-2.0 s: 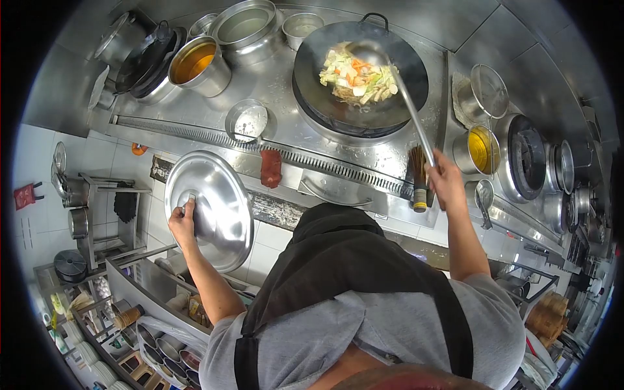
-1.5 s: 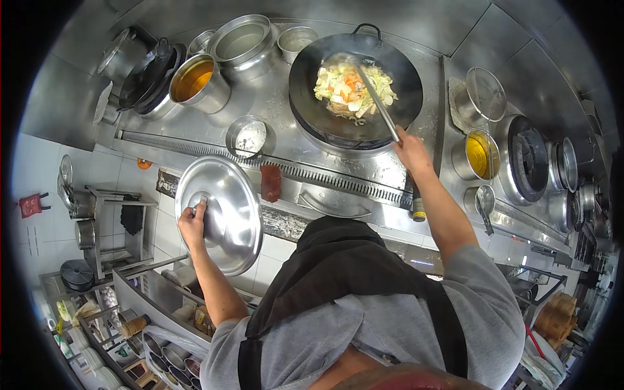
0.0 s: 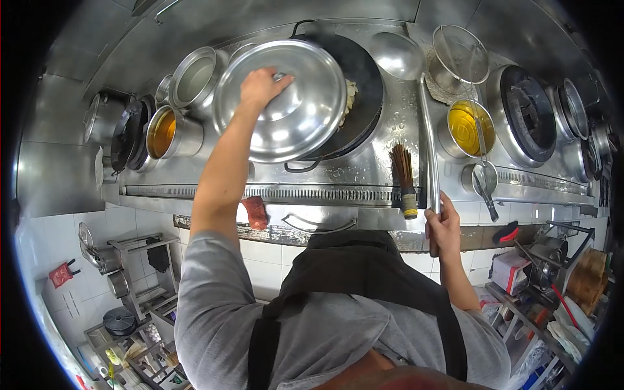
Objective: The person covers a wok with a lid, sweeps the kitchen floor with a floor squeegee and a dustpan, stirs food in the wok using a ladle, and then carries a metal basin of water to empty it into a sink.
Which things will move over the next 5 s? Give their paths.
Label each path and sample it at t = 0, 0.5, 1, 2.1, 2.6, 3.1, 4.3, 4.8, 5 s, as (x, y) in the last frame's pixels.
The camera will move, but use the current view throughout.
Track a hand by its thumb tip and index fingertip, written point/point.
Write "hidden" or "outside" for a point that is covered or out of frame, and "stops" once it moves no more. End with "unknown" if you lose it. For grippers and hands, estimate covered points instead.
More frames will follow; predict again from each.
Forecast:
steel wok lid: (280, 100) (307, 90) stops
long steel ladle: (428, 132) (436, 152) (421, 165) (424, 183) stops
left hand: (290, 79)/(275, 77) (291, 111)/(285, 98) (332, 228)/(333, 222) (476, 345)/(478, 339) (489, 330)/(491, 323) (532, 284)/(533, 279) (557, 240)/(555, 232) (573, 137)/(569, 135) (567, 113)/(562, 112)
right hand: (427, 214)/(434, 194) (437, 213)/(445, 198) (426, 220)/(431, 213) (443, 358)/(443, 356) (459, 360)/(463, 360) (478, 331)/(479, 329) (541, 284)/(539, 285) (553, 254)/(551, 252) (556, 260)/(554, 260)

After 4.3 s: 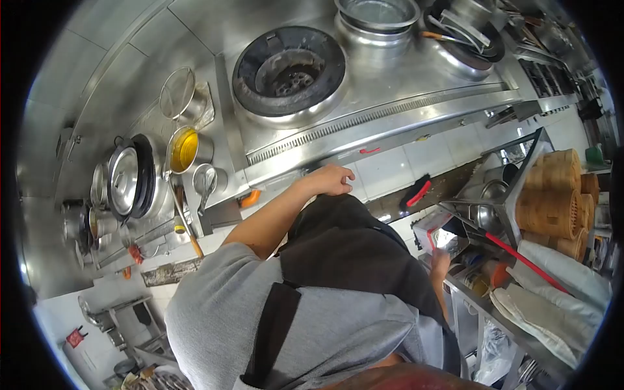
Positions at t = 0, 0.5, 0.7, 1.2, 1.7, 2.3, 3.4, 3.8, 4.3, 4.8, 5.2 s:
large steel basin: (377, 12) (377, 12) (379, 9) (372, 7) (369, 18) (408, 55) (460, 69) (463, 155) (429, 248) (423, 332) (424, 353)
left hand: (347, 190)/(350, 179) (353, 38)/(352, 41) (358, 18)/(356, 23) (349, 3)/(347, 5) (333, 21)/(332, 23) (360, 58)/(363, 61) (407, 86)/(410, 81) (429, 132)/(432, 122) (426, 208)/(431, 206) (438, 309)/(443, 307) (435, 333)/(442, 328)
right hand: (434, 250)/(434, 251) (424, 202)/(425, 200) (435, 209)/(436, 208) (422, 236)/(422, 235) (431, 79)/(430, 82) (449, 45)/(452, 51) (486, 91)/(485, 106) (402, 320)/(400, 322) (371, 301)/(368, 301) (339, 346)/(335, 344) outside

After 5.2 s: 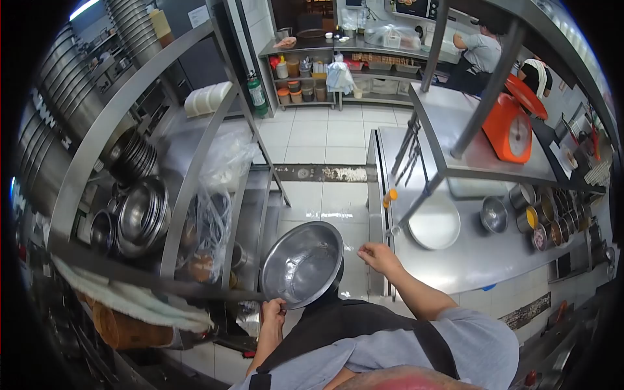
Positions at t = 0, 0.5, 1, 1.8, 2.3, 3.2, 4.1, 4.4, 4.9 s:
large steel basin: (303, 264) (306, 181) (327, 111) (274, 113) (252, 108) (216, 104) (170, 113) (166, 116) (160, 91)
left hand: (283, 300)/(274, 295) (281, 206)/(267, 205) (302, 125)/(298, 123) (263, 120)/(259, 125) (243, 115)/(243, 117) (212, 110)/(212, 112) (173, 114)/(172, 116) (167, 119)/(167, 120) (157, 98)/(155, 101)
right hand: (361, 253)/(363, 252) (357, 188)/(360, 190) (359, 131)/(360, 134) (310, 85)/(312, 86) (350, 110)/(352, 112) (274, 80)/(276, 81) (218, 82)/(220, 83) (210, 84)/(213, 84) (189, 86)/(191, 86)

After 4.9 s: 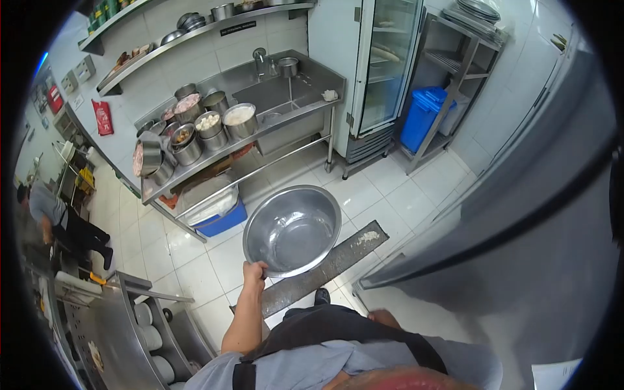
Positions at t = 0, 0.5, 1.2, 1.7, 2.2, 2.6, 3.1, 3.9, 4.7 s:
large steel basin: (293, 230) (290, 191) (399, 94) (437, 49) (454, 50) hidden hidden hidden hidden
left hand: (265, 266)/(257, 260) (264, 212)/(259, 208) (368, 94)/(366, 91) (415, 53)/(417, 52) (443, 54)/(440, 51) (452, 84)/(453, 80) (414, 204)/(418, 209) (311, 386)/(309, 389) (397, 345)/(398, 345)
right hand: (367, 320)/(370, 318) (378, 153)/(378, 154) (459, 8)/(468, 5) unknown

